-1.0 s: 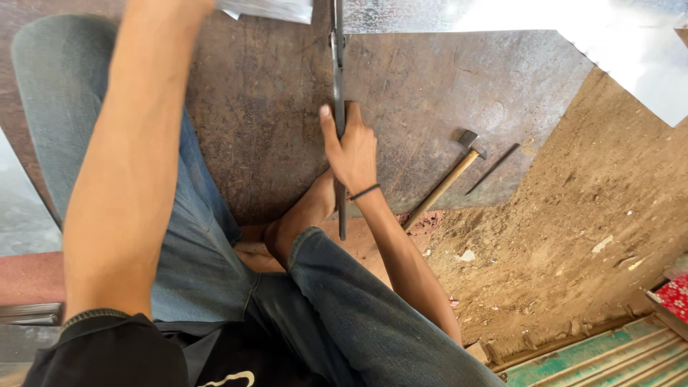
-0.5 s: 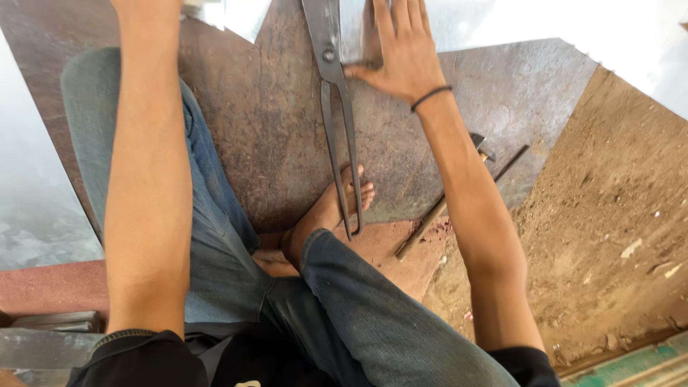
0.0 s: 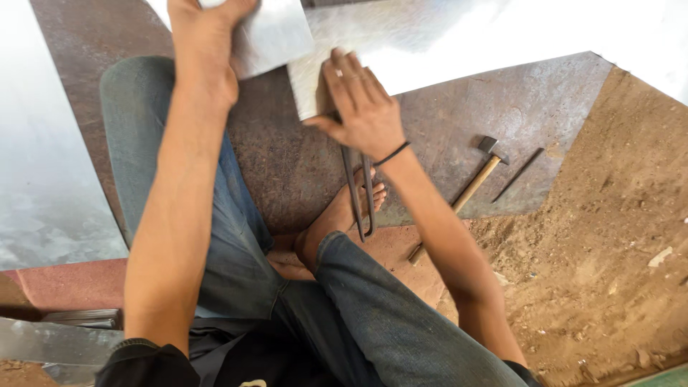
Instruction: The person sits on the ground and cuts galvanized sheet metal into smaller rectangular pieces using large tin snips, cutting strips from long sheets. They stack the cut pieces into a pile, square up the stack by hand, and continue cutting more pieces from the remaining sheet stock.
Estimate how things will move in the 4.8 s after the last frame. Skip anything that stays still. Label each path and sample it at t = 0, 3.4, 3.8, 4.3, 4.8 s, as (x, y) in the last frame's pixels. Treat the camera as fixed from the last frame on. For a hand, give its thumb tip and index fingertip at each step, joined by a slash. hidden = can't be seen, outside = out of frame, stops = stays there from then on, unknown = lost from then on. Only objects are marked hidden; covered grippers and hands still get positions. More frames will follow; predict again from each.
long galvanized metal strip: (441, 45) outside (556, 6) (493, 49) (445, 46)
small square metal piece: hidden outside outside outside (288, 75)
right hand: (309, 110)/(333, 52) (367, 25)/outside (341, 64)/outside (317, 89)/(331, 50) (346, 93)/(351, 66)

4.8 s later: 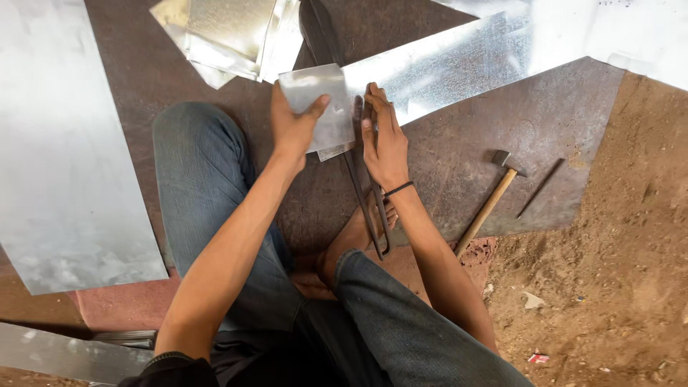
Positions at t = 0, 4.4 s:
long galvanized metal strip: (451, 70) (464, 77)
small square metal piece: (317, 108) (295, 85)
left hand: (328, 100)/(301, 80) (275, 61)/(260, 58)

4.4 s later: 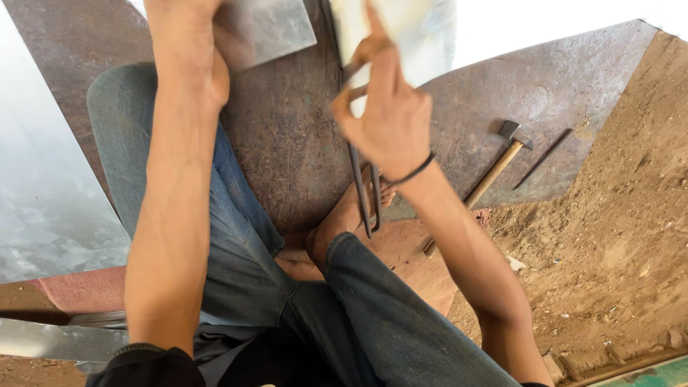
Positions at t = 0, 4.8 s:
small square metal piece: (267, 30) (272, 11)
right hand: (361, 80)/(373, 55) (382, 47)/outside

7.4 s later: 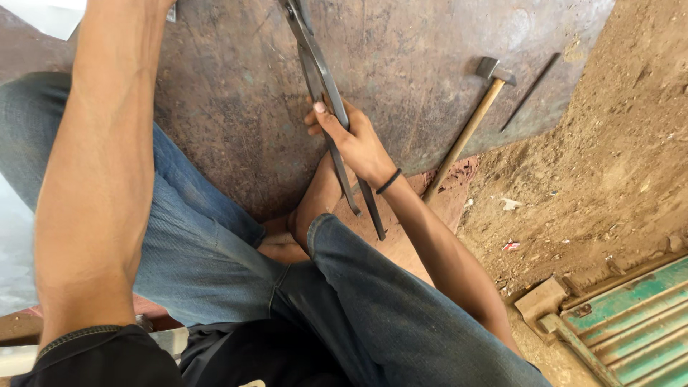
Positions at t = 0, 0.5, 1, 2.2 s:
large iron tin snips: (320, 81) (313, 84) (309, 63) (290, 33)
right hand: (319, 106)/(310, 104) (308, 103)/(316, 117) (310, 102)/(308, 109) outside

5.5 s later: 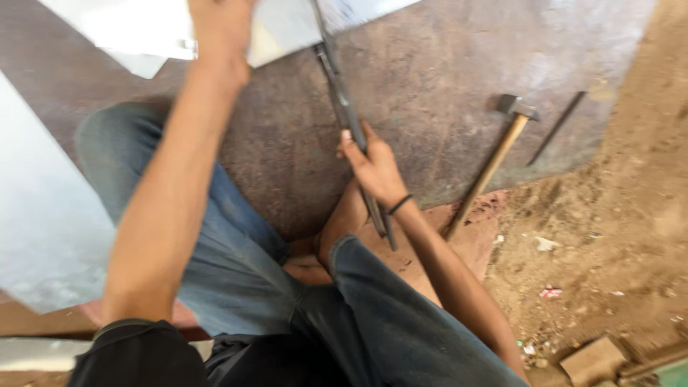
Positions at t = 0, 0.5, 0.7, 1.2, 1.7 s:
large iron tin snips: (339, 91) (333, 91) (316, 86) (325, 77) (325, 77)
long galvanized metal strip: (360, 11) (361, 21) (396, 3) outside outside
small square metal piece: (282, 27) (272, 32) (241, 12) outside outside
right hand: (343, 133)/(345, 128) (333, 133)/(347, 138) (333, 122)/(349, 101) (327, 35)/outside (299, 57)/(309, 33)

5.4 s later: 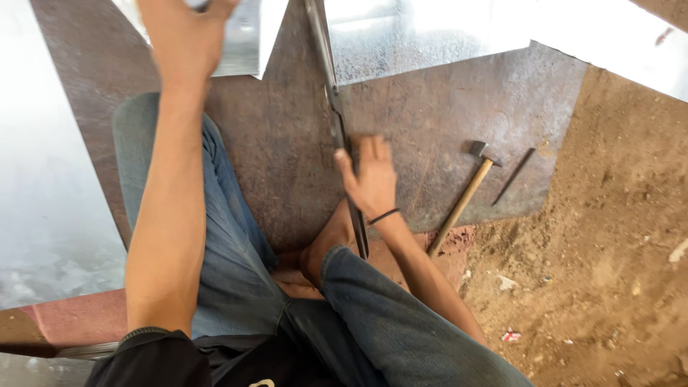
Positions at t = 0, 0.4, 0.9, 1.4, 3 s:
large iron tin snips: (335, 108) (329, 117) (329, 117) (329, 117) (345, 118)
long galvanized metal strip: (430, 38) (439, 21) (389, 50) (388, 48) hidden
small square metal piece: (220, 32) (187, 2) (231, 27) (284, 72) hidden
left hand: outside outside (228, 2)/outside (294, 43)/(258, 19) unknown
right hand: (339, 150)/(358, 140) (330, 56)/(384, 6) (316, 68)/(333, 32) (330, 54)/(341, 28) (347, 149)/(337, 142)

